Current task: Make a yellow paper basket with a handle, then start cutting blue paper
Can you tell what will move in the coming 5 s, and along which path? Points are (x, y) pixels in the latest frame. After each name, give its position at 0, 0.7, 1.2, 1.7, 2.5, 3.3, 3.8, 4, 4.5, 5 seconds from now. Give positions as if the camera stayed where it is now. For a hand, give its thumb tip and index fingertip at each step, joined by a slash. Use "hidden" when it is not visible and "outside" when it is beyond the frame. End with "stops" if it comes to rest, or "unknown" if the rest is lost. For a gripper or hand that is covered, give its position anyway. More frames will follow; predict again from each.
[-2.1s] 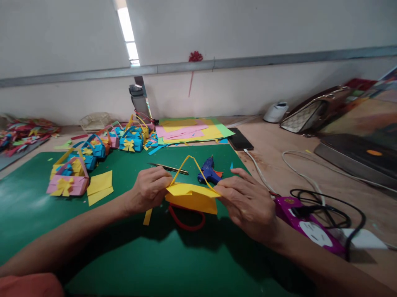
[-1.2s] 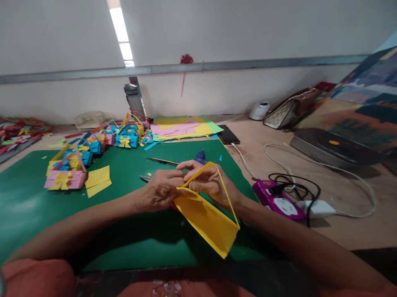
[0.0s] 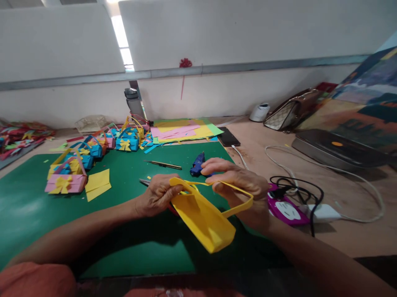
yellow paper basket with handle: (203, 216) (193, 200) (191, 212) (195, 201) (215, 197) (196, 185) (171, 176) (173, 179) (175, 179) (176, 181)
left hand: (181, 186)/(188, 193) (184, 175)/(189, 170) (196, 187)/(194, 195) (196, 188)/(193, 198) (193, 181)/(196, 168) (180, 180)/(175, 182) (160, 177)/(160, 180) (160, 178)/(162, 181) (164, 183)/(167, 180) (167, 181)/(167, 178)
right hand: (213, 184)/(207, 187) (207, 169)/(204, 173) (199, 179)/(194, 176) (204, 171)/(191, 169) (215, 151)/(203, 154) unknown

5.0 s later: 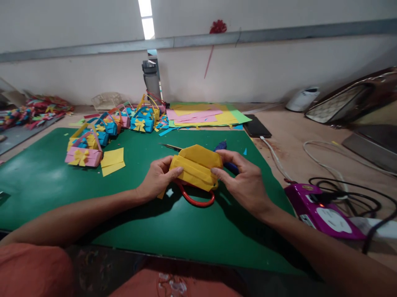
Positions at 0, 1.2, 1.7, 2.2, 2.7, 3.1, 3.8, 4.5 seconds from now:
yellow paper basket with handle: (196, 168) (212, 183) (208, 172) (209, 170) (201, 166) (197, 166) (193, 163) (195, 169)
left hand: (187, 168)/(186, 165) (205, 167)/(203, 156) (192, 156)/(195, 157) (198, 152)/(199, 157) (196, 151)/(190, 160) (193, 146)/(192, 155) (189, 143)/(193, 154) (191, 145)/(192, 151)
right hand: (213, 167)/(214, 152) (208, 164)/(207, 161) (205, 151)/(212, 157) (203, 145)/(204, 151) (200, 144)/(203, 148) (205, 140)/(193, 143) (204, 146)/(195, 141) (202, 146)/(188, 141)

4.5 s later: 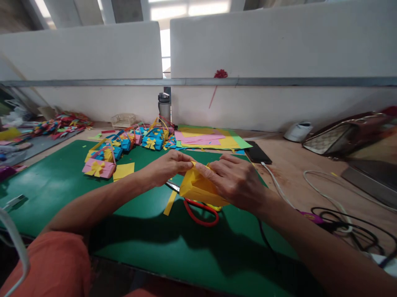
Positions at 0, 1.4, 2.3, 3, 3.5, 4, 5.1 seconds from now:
yellow paper basket with handle: (202, 188) (196, 183) (203, 188) (201, 188) (219, 193) (231, 196) (233, 202)
left hand: (199, 167)/(199, 172) (198, 162)/(193, 170) (201, 170)/(200, 177) (199, 170)/(198, 176) (206, 170)/(199, 175) (219, 177)/(213, 183) (216, 186)/(228, 188)
right hand: (208, 169)/(196, 163) (197, 178)/(198, 173) (206, 173)/(207, 174) (206, 170)/(207, 179) (233, 190)/(225, 181) (252, 192)/(239, 187) (244, 194)/(241, 176)

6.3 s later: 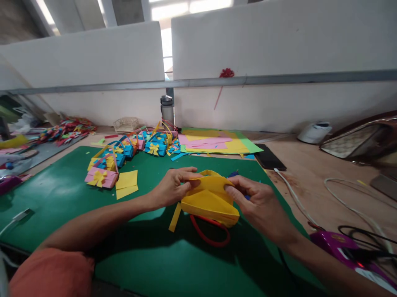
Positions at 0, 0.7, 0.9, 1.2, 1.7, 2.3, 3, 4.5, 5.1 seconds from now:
yellow paper basket with handle: (210, 200) (213, 207) (213, 210) (216, 213) (216, 214) (216, 212) (216, 214) (212, 203) (214, 211)
left hand: (199, 181)/(209, 181) (200, 189)/(214, 186) (202, 190)/(213, 186) (201, 193)/(212, 186) (194, 195)/(211, 189) (194, 193)/(207, 194) (195, 196)/(210, 199) (199, 188)/(199, 192) (211, 194)/(210, 194)
right hand: (226, 184)/(222, 190) (230, 190)/(219, 191) (230, 191)/(219, 189) (234, 194)/(223, 188) (237, 195)/(225, 190) (235, 195)/(228, 197) (225, 194)/(226, 201) (231, 196)/(229, 206) (225, 202)/(225, 209)

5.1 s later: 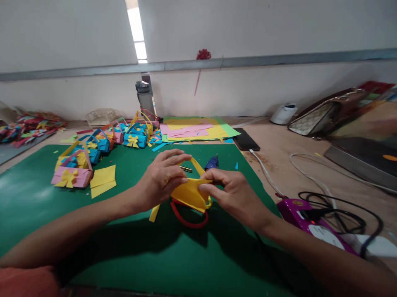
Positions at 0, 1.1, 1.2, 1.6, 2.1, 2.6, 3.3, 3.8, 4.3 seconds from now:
yellow paper basket with handle: (191, 193) (189, 195) (191, 196) (184, 158) (181, 172) (183, 157) (178, 160) (179, 172) (179, 171)
left hand: (188, 177)/(188, 178) (182, 173)/(187, 174) (182, 173)/(189, 174) (179, 145)/(178, 150) (172, 163)/(169, 165) (175, 148)/(175, 150) (171, 149)/(172, 151) (166, 163)/(166, 165) (169, 162)/(166, 163)
right hand: (201, 183)/(202, 190) (202, 173)/(196, 177) (199, 174)/(194, 180) (191, 147)/(196, 153) (189, 163)/(188, 166) (189, 150)/(189, 151) (185, 152)/(185, 153) (186, 163)/(189, 165) (189, 159)/(190, 163)

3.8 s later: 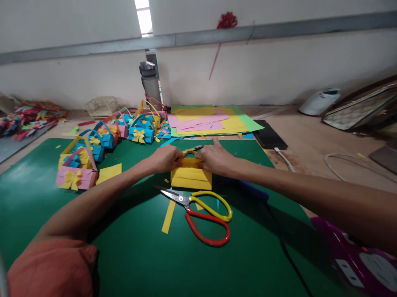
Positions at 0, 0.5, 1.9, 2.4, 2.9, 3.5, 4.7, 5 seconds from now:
yellow paper basket with handle: (191, 174) (191, 174) (220, 162) (212, 168) (206, 225) (199, 231) (197, 226) (201, 227)
blue hot glue gun: (247, 187) (247, 187) (247, 187) (245, 174) (244, 163) stops
right hand: (200, 164)/(202, 166) (204, 160)/(204, 164) (248, 149)/(261, 164) (237, 154)/(255, 168) (223, 205)/(231, 214) (208, 210)/(213, 215) (215, 212)/(200, 209) (214, 210)/(204, 211)

